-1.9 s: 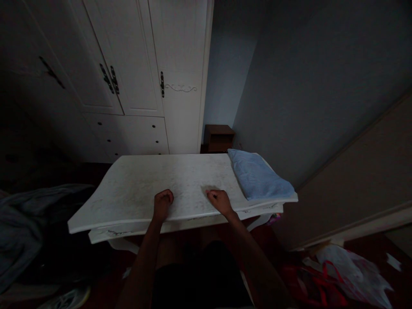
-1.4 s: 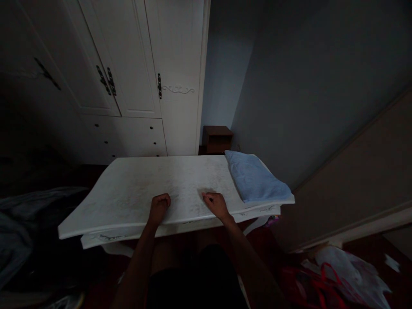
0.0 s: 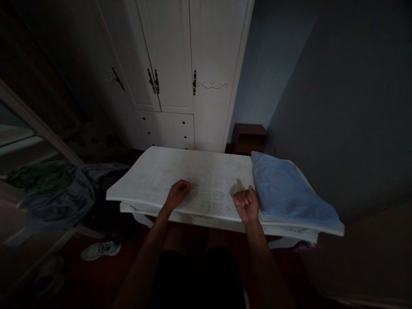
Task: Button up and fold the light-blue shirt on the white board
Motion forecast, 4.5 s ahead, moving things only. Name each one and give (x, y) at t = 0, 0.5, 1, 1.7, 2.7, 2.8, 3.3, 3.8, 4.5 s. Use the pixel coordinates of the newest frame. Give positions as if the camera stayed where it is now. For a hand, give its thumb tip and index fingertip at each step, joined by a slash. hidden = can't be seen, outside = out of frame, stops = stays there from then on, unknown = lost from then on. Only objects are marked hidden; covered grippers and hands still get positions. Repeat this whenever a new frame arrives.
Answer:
left hand: (190, 188)/(190, 187) (212, 191)/(214, 194) (222, 192)/(224, 193) (219, 192)/(221, 192) (216, 191)/(219, 192) (215, 189)/(217, 190) (209, 184)/(211, 188) (216, 189)/(217, 190) (224, 199)/(224, 200)
right hand: (250, 186)/(251, 202) (249, 184)/(247, 198) (235, 186)/(229, 189) (232, 186)/(225, 191) (227, 193)/(219, 190) (226, 195)/(219, 191) (273, 202)/(265, 200) (326, 195)/(318, 194) (314, 194)/(314, 194)

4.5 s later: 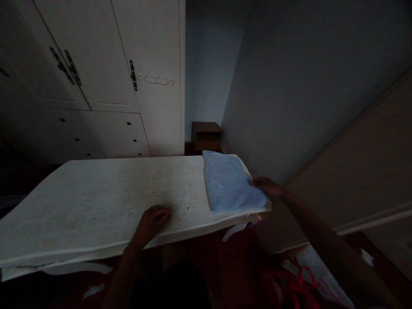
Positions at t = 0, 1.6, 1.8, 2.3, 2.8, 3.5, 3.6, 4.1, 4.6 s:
light-blue shirt: (230, 183) (227, 184) (213, 187) (144, 198) (123, 203) (125, 206) (121, 206) (111, 207) (123, 203)
left hand: (171, 213)/(173, 214) (212, 189)/(209, 186) (193, 192)/(191, 189) (115, 214)/(114, 209) (127, 209)/(133, 203) (121, 190)/(118, 194) (92, 190)/(91, 195) (18, 247)/(8, 250) (115, 189)/(108, 182)

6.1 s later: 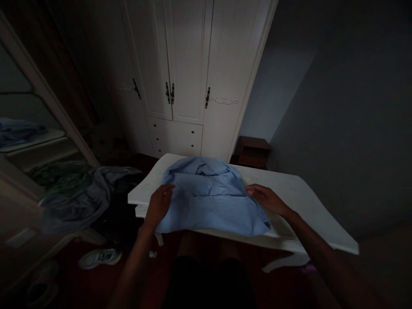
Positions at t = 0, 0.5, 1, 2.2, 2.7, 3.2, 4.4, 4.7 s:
light-blue shirt: (207, 196) (203, 198) (204, 199) (206, 202) (219, 188) (215, 193) stops
left hand: (171, 191)/(175, 188) (181, 233)/(189, 228) (190, 210)/(192, 203) (190, 164)/(187, 154) (163, 136)/(164, 139) (181, 154)/(177, 154) (217, 210)/(219, 206) (213, 206)/(216, 210)
right hand: (248, 194)/(244, 192) (216, 210)/(212, 201) (222, 201)/(221, 194) (236, 179)/(235, 175) unknown

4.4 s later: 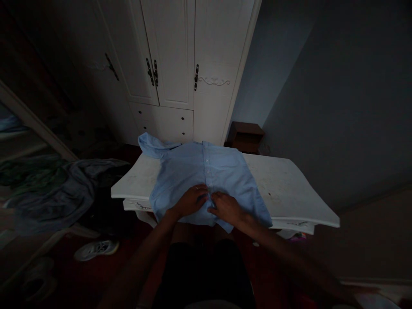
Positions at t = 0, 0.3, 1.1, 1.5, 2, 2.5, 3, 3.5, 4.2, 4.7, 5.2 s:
left hand: (207, 198)/(210, 194) (203, 195)/(207, 198) (214, 199)/(215, 197) (212, 197)/(214, 197) (211, 195)/(213, 197) (214, 196)/(214, 196) (211, 197)/(214, 197) (208, 195)/(209, 196) (207, 192)/(210, 186) (217, 190)/(215, 186) (212, 189)/(214, 190)
right hand: (209, 209)/(210, 202) (217, 201)/(214, 202) (215, 194)/(211, 191) (216, 196)/(209, 196) (214, 193)/(210, 193) (214, 195)/(210, 195) (214, 194)/(211, 195) (225, 189)/(223, 190) (212, 191)/(210, 188) (216, 186)/(216, 188) (217, 185)/(211, 183)

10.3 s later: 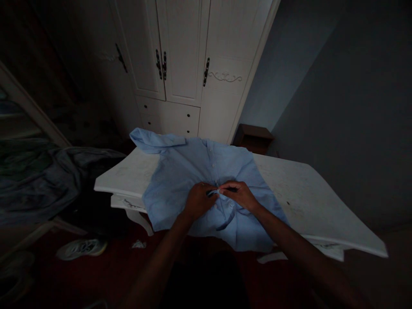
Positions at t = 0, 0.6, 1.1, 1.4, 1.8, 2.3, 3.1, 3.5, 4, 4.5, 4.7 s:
left hand: (217, 194)/(220, 190) (217, 194)/(219, 190) (216, 193)/(218, 189) (216, 192)/(218, 188) (219, 191)/(219, 189) (217, 192)/(218, 188) (216, 190)/(216, 184) (217, 185)/(213, 182) (206, 193)/(212, 187) (227, 179)/(220, 170) (222, 177)/(219, 175)
right hand: (220, 191)/(218, 190) (220, 190)/(218, 191) (221, 188)/(217, 189) (219, 188)/(217, 185) (220, 188)/(217, 187) (219, 188)/(217, 187) (240, 182)/(234, 185) (222, 185)/(223, 182) (220, 186)/(218, 185) (226, 174)/(223, 173) (225, 174)/(222, 174)

